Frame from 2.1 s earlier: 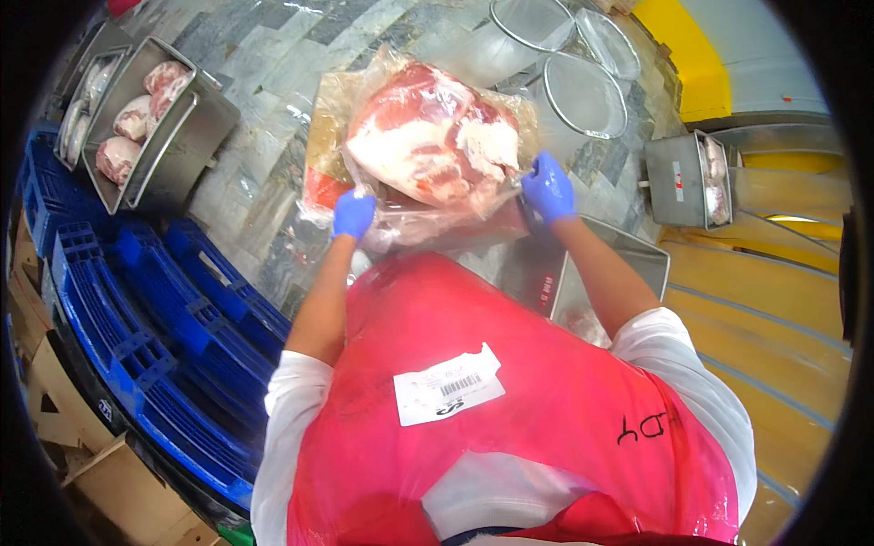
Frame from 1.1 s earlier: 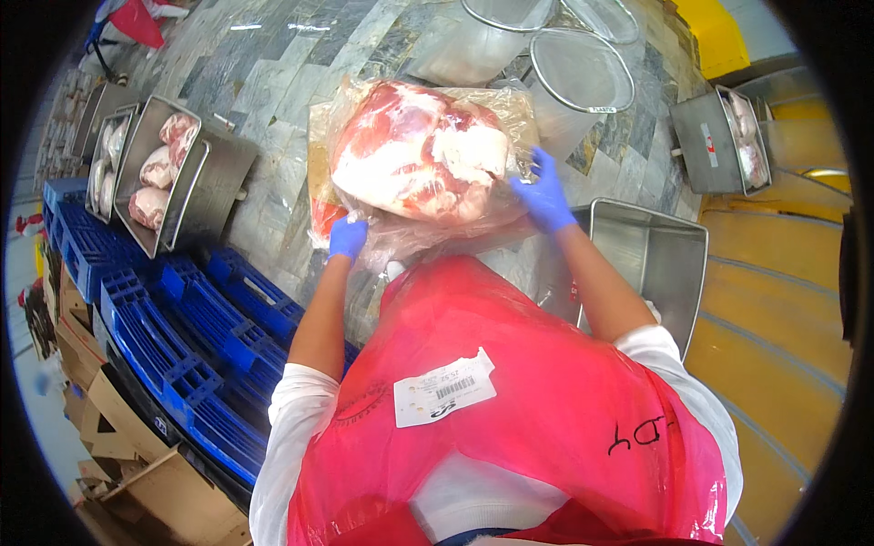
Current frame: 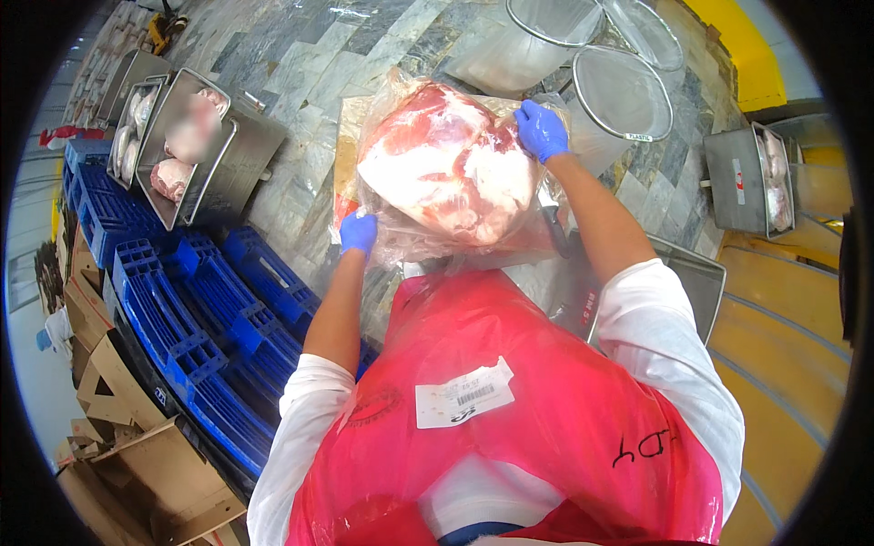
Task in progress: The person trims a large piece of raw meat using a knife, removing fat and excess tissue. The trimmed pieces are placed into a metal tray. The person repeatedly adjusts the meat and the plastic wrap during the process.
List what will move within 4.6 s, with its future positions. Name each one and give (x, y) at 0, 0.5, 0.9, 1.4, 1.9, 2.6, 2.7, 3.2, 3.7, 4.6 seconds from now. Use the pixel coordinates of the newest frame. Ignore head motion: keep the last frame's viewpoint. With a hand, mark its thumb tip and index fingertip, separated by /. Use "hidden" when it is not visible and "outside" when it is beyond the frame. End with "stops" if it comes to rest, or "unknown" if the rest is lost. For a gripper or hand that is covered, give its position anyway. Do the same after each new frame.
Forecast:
large raw pork leg: (448, 164) (447, 160) (440, 178) (458, 171) (453, 172) (431, 149) (433, 150) (435, 156) (447, 156) (419, 136)
clear plastic meat wrap: (437, 246) (440, 244) (430, 242) (420, 214) (432, 245) (377, 212) (349, 244) (359, 218) (410, 227) (407, 197)
left hand: (371, 217)/(370, 213) (384, 191)/(396, 183) (380, 213)/(383, 207) (384, 190)/(389, 183) (398, 215)/(404, 209) (316, 190)/(329, 185) (278, 256)/(292, 246) (342, 221)/(320, 197) (392, 182)/(393, 180) (370, 163)/(376, 168)
right hand: (516, 112)/(523, 115) (525, 125)/(521, 110) (406, 126)/(388, 98) (379, 97)/(382, 94) (488, 154)/(510, 115) (458, 116)/(468, 89) (464, 106)/(474, 90) (484, 178)/(510, 136) (506, 205)/(529, 168) (462, 159)/(471, 104)

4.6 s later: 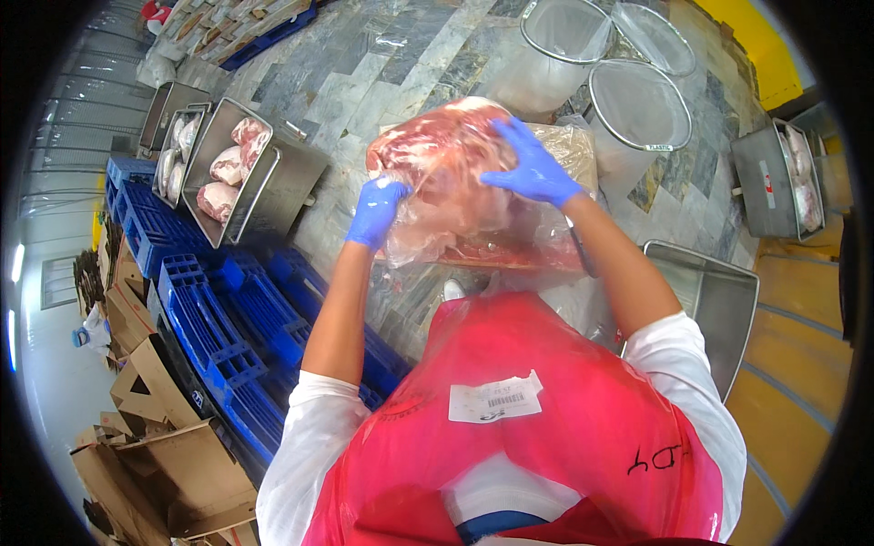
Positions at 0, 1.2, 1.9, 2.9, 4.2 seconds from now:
large raw pork leg: (444, 161) (455, 187) (443, 186) (469, 186) (478, 176)
clear plastic meat wrap: (437, 218) (465, 218) (465, 230) (454, 196) (407, 220)
left hand: (402, 188)/(407, 192) (422, 208)/(427, 204) (434, 199)/(436, 189) (448, 220)/(435, 206) (352, 193)/(378, 187)
right hand: (484, 180)/(490, 129) (515, 142)/(515, 152) (430, 195)/(422, 180) (462, 144)/(456, 148) (475, 230)/(472, 183)

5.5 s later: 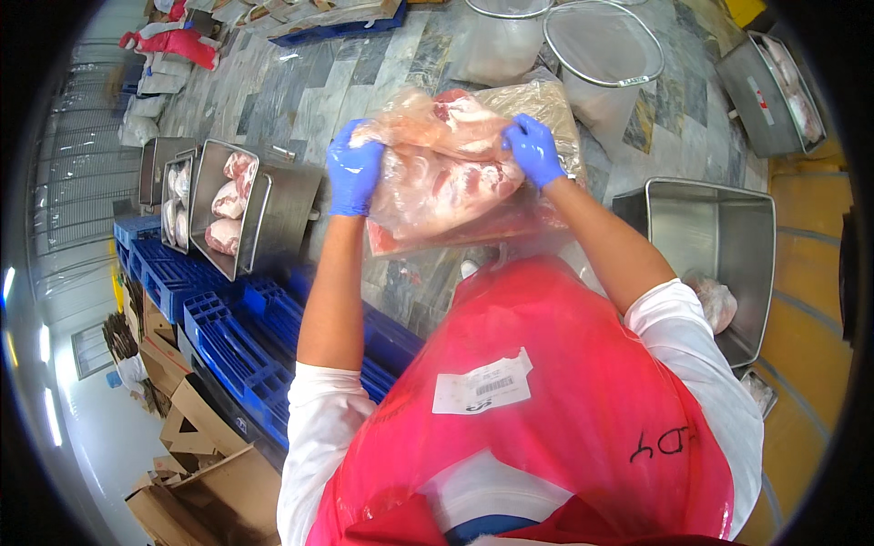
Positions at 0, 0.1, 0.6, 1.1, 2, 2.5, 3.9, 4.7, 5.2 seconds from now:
large raw pork leg: (451, 164) (455, 159) (438, 171) (452, 181) (467, 174) (461, 164) stops
clear plastic meat wrap: (423, 150) (418, 145) (387, 184) (413, 185) (432, 176) (429, 170) (443, 176) (448, 168) (446, 169)
black-handled butcher knife: (556, 173) (556, 173) (556, 173) (556, 173) (556, 173) (562, 175) (503, 127) (493, 140) (513, 152)
left hand: (380, 136)/(378, 124) (367, 137)/(365, 127) (365, 214)/(364, 206) (378, 210)/(368, 199) (415, 148)/(403, 137) (395, 152)/(385, 148) (409, 138)/(401, 135) stops
right hand: (502, 133)/(506, 139) (498, 120)/(499, 130) (467, 124)/(477, 139) (493, 183)/(499, 168) (548, 124)/(551, 121) (574, 204)/(590, 196) (586, 151)/(561, 120) (590, 150)/(569, 123) (580, 186)/(567, 156)

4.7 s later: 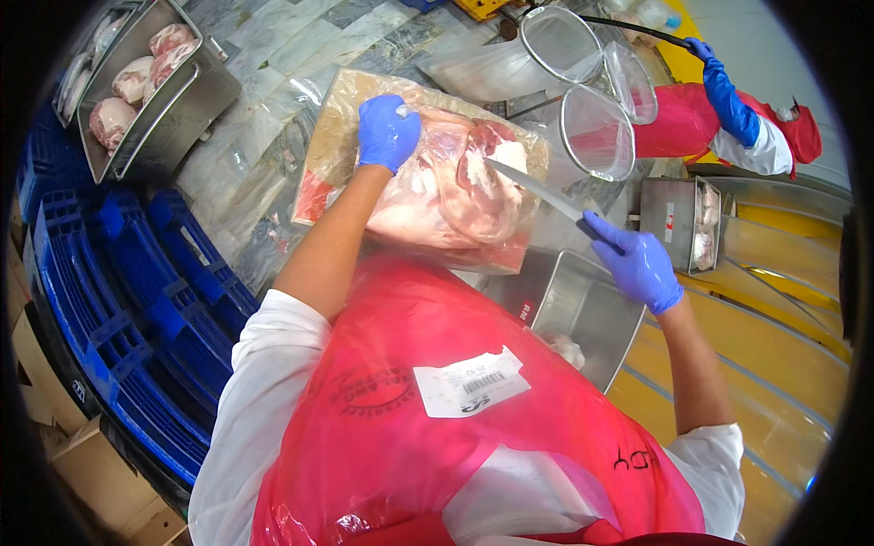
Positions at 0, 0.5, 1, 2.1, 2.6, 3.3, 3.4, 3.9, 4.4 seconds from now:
clear plastic meat wrap: (430, 171) (427, 170) (417, 162) (423, 163) (416, 156) (416, 157) (411, 156) (411, 141) (418, 147)
black-handled butcher knife: (560, 205) (533, 208) (510, 221) (490, 228) (540, 243) (493, 221) (484, 217) (521, 243) (556, 208)
left hand: (412, 114)/(404, 110) (409, 116)/(401, 108) (404, 110)/(397, 112) (399, 114)/(391, 116) (396, 107)/(388, 110) (390, 114)/(383, 109) (384, 115)/(376, 106) (399, 95)/(394, 95) (401, 103)/(394, 96)
right hand: (601, 244)/(594, 214) (556, 253)/(554, 223) (522, 276)/(532, 246) (485, 271)/(499, 248) (552, 296)/(558, 267) (493, 269)/(508, 245) (481, 265)/(496, 242) (531, 296)/(541, 268) (586, 250)/(579, 227)

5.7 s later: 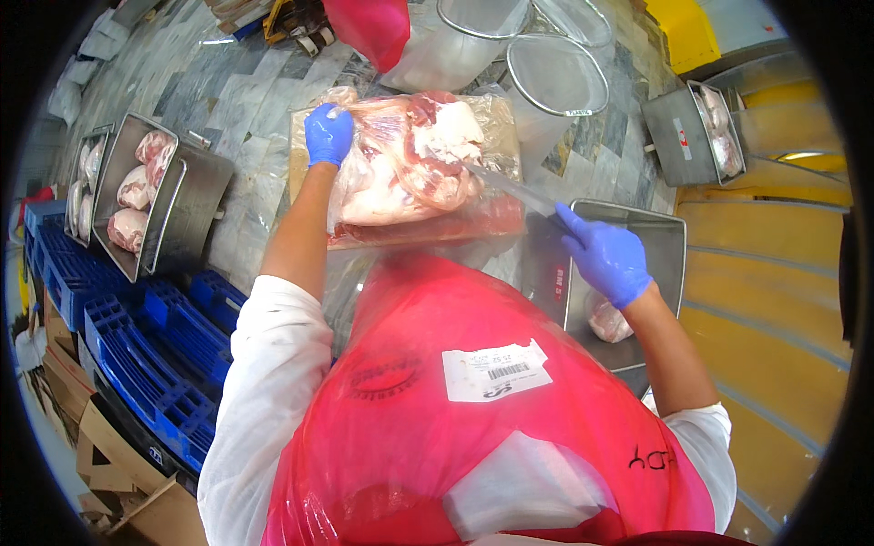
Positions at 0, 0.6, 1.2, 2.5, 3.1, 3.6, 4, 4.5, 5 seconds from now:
clear plastic meat wrap: (376, 150) (373, 154) (365, 151) (360, 153) (371, 159) (368, 157) (357, 161) (373, 129) (374, 136)
black-handled butcher knife: (529, 195) (528, 151) (490, 204) (472, 211) (481, 127) (466, 120) (514, 150) (506, 163) (506, 163)
left hand: (343, 111)/(341, 112) (345, 119)/(336, 112) (337, 112)/(330, 105) (328, 119)/(325, 114) (333, 126)/(327, 125) (335, 131)/(318, 127) (329, 131)/(310, 125) (410, 167)/(411, 135) (436, 143)/(409, 109)
right hand: (570, 239)/(565, 210) (583, 179)/(567, 153) (509, 239)/(517, 212) (482, 256)/(489, 233) (522, 135)/(513, 128) (495, 113)/(488, 104) (521, 183)/(528, 175) (453, 136)/(464, 133) (454, 150)/(452, 152)

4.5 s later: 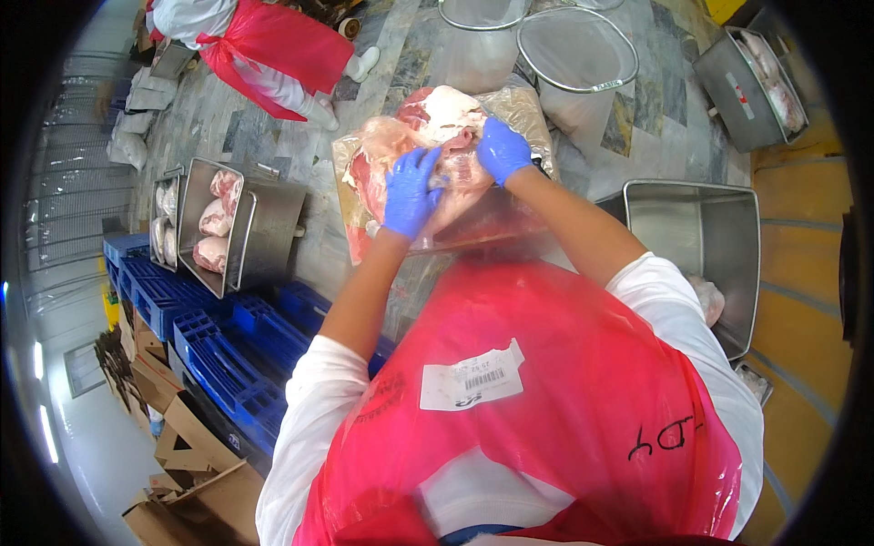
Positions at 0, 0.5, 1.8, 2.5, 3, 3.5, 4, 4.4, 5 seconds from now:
large raw pork leg: (426, 157) (429, 162) (430, 165) (432, 173) (440, 175) (442, 168) (434, 167) (428, 171) (429, 174)
clear plastic meat wrap: (396, 150) (404, 155) (411, 203) (421, 224) (434, 218) (431, 210) (427, 217) (400, 219) (367, 230)
left hand: (436, 179)/(427, 150) (458, 151)/(426, 125) (406, 173)/(355, 147) (422, 194)/(359, 164) (434, 184)/(373, 155) (433, 168)/(385, 141) (430, 180)/(414, 149) (376, 209)/(368, 179) (331, 220)/(322, 204)
right hand: (477, 141)/(490, 135) (486, 153)/(487, 154) (458, 144)/(452, 144) (459, 173)/(458, 176) (453, 175)/(455, 177) (443, 182)/(447, 180) (443, 202)/(443, 195) (419, 194)/(420, 188) (399, 255)/(365, 189)

